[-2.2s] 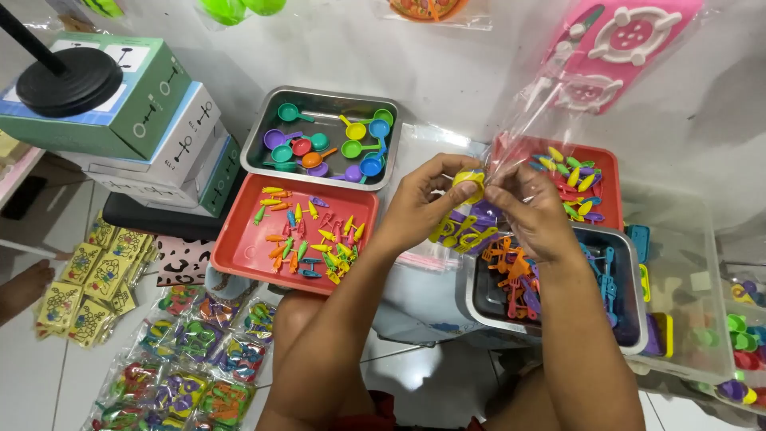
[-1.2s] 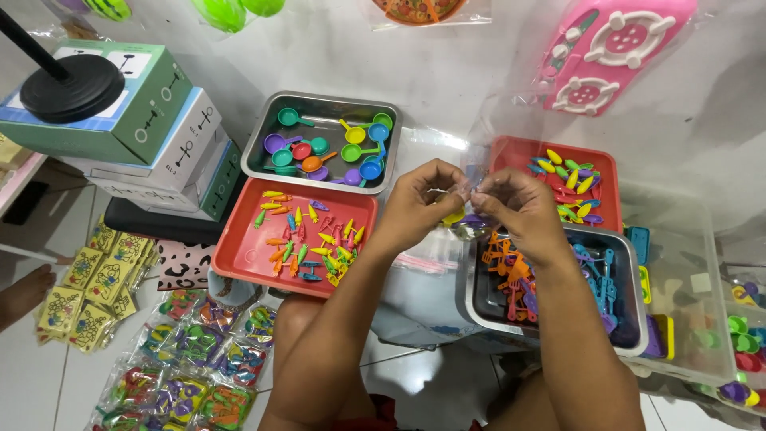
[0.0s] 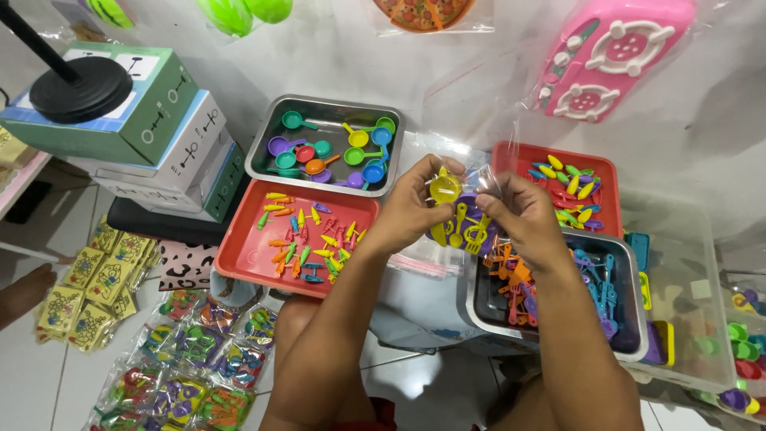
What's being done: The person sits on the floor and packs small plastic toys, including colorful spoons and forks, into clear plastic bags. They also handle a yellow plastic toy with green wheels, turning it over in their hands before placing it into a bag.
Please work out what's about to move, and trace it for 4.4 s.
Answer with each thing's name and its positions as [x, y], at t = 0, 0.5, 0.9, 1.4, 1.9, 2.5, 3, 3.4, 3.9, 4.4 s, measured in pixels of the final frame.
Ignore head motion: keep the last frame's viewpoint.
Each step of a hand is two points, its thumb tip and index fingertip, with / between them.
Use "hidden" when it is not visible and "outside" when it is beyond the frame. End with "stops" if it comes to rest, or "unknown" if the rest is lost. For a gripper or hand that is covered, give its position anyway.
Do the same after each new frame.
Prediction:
clear plastic bag with yellow and purple toy utensils: [467, 192] [465, 191] [466, 181] [469, 181] [480, 183] [482, 179] [487, 180] [490, 183] [484, 195] [480, 243]
left hand: [454, 213]/[459, 175] [457, 205]/[455, 158] [460, 210]/[459, 157] [464, 208]/[463, 161] [468, 213]/[469, 166] [466, 189]/[462, 176] [472, 191]/[469, 159] [474, 211]/[472, 188] [469, 222]/[477, 200] [456, 265]/[466, 250]
right hand: [477, 204]/[480, 197] [477, 203]/[474, 186] [481, 211]/[480, 181] [480, 205]/[476, 187] [502, 187]/[492, 178] [496, 191]/[496, 187] [499, 188]/[500, 185] [495, 185]/[497, 184] [511, 178]/[500, 177] [558, 175]/[556, 167]

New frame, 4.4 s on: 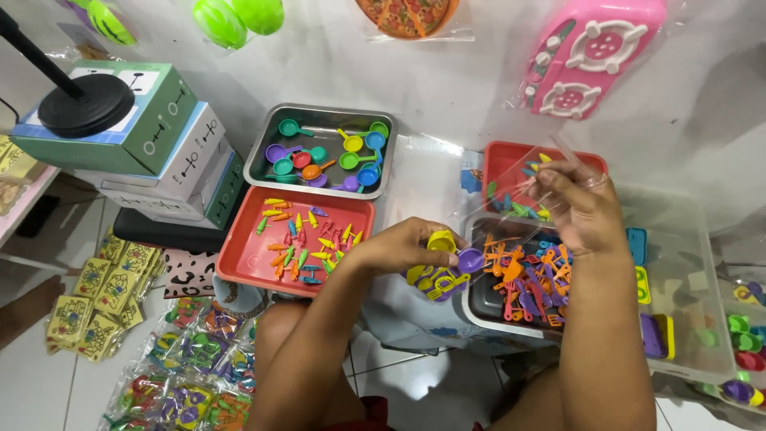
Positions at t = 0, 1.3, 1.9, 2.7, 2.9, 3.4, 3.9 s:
clear plastic bag with yellow and purple toy utensils: [475, 243] [213, 175] [231, 171] [315, 167] [384, 196] [497, 237] [506, 235]
pair of yellow toy vegetables: hidden hidden hidden [402, 210] [479, 199] [641, 195] [598, 196]
left hand: [452, 265]/[462, 250] [197, 175]/[201, 161] [212, 174]/[231, 159] [307, 168]/[315, 150] [377, 195]/[392, 180] [460, 260]/[475, 249] [459, 263]/[469, 254]
right hand: [548, 175]/[546, 168] [444, 234]/[441, 217] [332, 242]/[337, 229] [402, 213]/[399, 198] [486, 202]/[488, 181] [631, 203]/[659, 186] [591, 205]/[604, 184]

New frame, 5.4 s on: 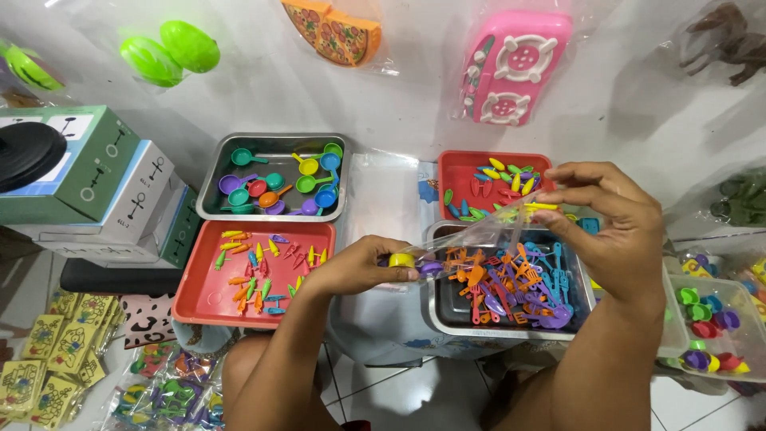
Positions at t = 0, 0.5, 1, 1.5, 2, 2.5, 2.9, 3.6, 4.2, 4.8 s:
clear plastic bag with yellow and purple toy utensils: [461, 245] [463, 244] [438, 234] [409, 244] [416, 245] [418, 244] [413, 239] [424, 215] [422, 208] [418, 200]
pair of yellow toy vegetables: [539, 211] [544, 212] [498, 204] [474, 208] [467, 216] [456, 224] [421, 253] [423, 223] [418, 208] [413, 199]
left hand: [415, 280]/[426, 262] [414, 278]/[424, 268] [423, 263]/[429, 236] [422, 233]/[427, 223] [422, 242]/[426, 226] [424, 238]/[426, 230] [420, 213]/[424, 207] [413, 246]/[416, 213] [418, 232]/[415, 214] [415, 225]/[406, 190]
right hand: [535, 223]/[545, 196] [540, 223]/[552, 200] [496, 206]/[499, 192] [470, 220]/[479, 201] [465, 227]/[472, 203] [458, 231]/[455, 204] [460, 222]/[482, 149] [439, 219]/[436, 208] [428, 210]/[425, 197] [418, 216]/[421, 212]

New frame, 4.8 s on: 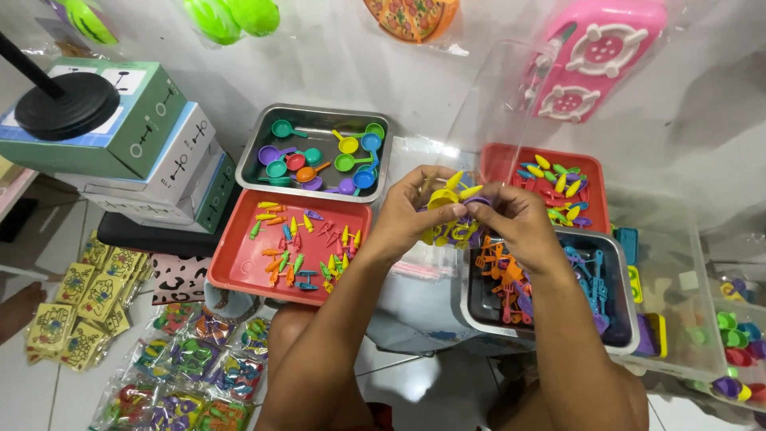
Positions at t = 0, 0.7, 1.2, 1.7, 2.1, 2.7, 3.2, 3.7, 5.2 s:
clear plastic bag with yellow and purple toy utensils: [467, 189] [479, 200] [472, 195] [464, 200] [464, 197] [470, 209] [462, 201] [468, 207] [472, 185]
pair of yellow toy vegetables: [462, 187] [474, 195] [466, 189] [461, 198] [459, 192] [464, 207] [457, 200] [461, 200] [475, 197]
left hand: [463, 215]/[455, 177] [472, 219]/[468, 196] [461, 208]/[458, 187] [463, 210]/[463, 202] [459, 201]/[458, 187] [463, 222]/[466, 213] [459, 208]/[461, 207] [462, 208]/[465, 207] [462, 197]/[458, 185]
right hand: [465, 206]/[468, 202] [500, 190]/[493, 191] [481, 209]/[483, 198] [470, 209]/[473, 204] [469, 209]/[473, 203] [478, 211]/[477, 208] [481, 218]/[485, 203] [476, 215]/[487, 209] [501, 200]/[500, 193]

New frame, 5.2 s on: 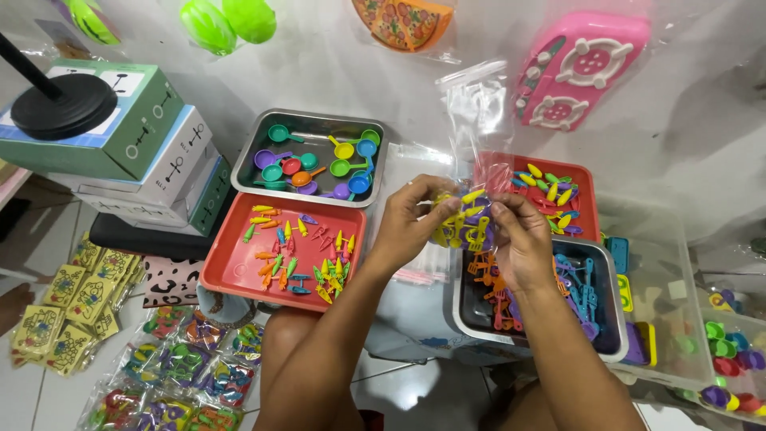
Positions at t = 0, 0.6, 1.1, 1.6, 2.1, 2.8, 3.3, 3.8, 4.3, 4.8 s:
clear plastic bag with yellow and purple toy utensils: [469, 192] [459, 197] [442, 232] [450, 234] [436, 218] [436, 210] [431, 215] [428, 224] stops
pair of yellow toy vegetables: [472, 204] [455, 219] hidden hidden hidden hidden hidden hidden hidden hidden
pair of purple toy vegetables: [564, 186] [564, 186] [564, 186] [564, 186] [564, 186] [556, 188] [546, 189] [415, 190] [400, 189] [395, 195]
left hand: [459, 204]/[455, 191] [454, 203]/[451, 188] [439, 212]/[450, 201] [451, 215]/[467, 204] [429, 185]/[446, 179] [441, 191]/[451, 176] [440, 193]/[452, 177] [448, 201]/[454, 185] [442, 197]/[446, 179] [440, 194]/[443, 174]
right hand: [497, 206]/[496, 199] [464, 225]/[469, 200] [478, 217]/[467, 194] [475, 216]/[479, 195] [573, 192]/[576, 177] [568, 198]/[569, 188] [570, 188]/[568, 174] [477, 186]/[475, 166] [458, 172]/[459, 165] [447, 180]/[444, 169]

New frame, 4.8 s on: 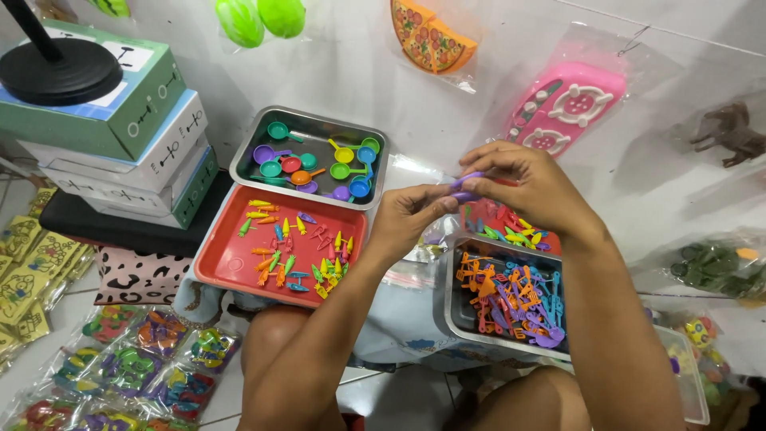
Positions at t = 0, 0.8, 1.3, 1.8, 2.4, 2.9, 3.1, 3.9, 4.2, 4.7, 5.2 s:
clear plastic bag with yellow and purple toy utensils: [440, 225] [443, 225] [472, 242] [480, 249] [477, 239] [471, 238] [474, 236] [462, 231] stops
pair of purple toy vegetables: [467, 188] [475, 176] [531, 180] [545, 192] [518, 209] [505, 216] [512, 218] [485, 213] [486, 209] [492, 212] [492, 210]
left hand: [454, 202]/[455, 186] [457, 194]/[458, 177] [470, 245]/[477, 236] [466, 257]/[473, 247] [463, 269]/[466, 248] [455, 257]/[460, 242] [456, 255]/[462, 237] [457, 253]/[456, 232] [457, 246]/[454, 218] [466, 246]/[460, 228] [461, 239]/[456, 231]
right hand: [467, 189]/[463, 180] [455, 217]/[453, 205] [498, 209]/[500, 200] [530, 197]/[528, 189] [482, 218]/[482, 211] [484, 217]/[484, 218] [491, 217]/[490, 211] [479, 215]/[479, 214] [480, 215]/[478, 215] [474, 223]/[473, 216] [475, 220]/[475, 213]

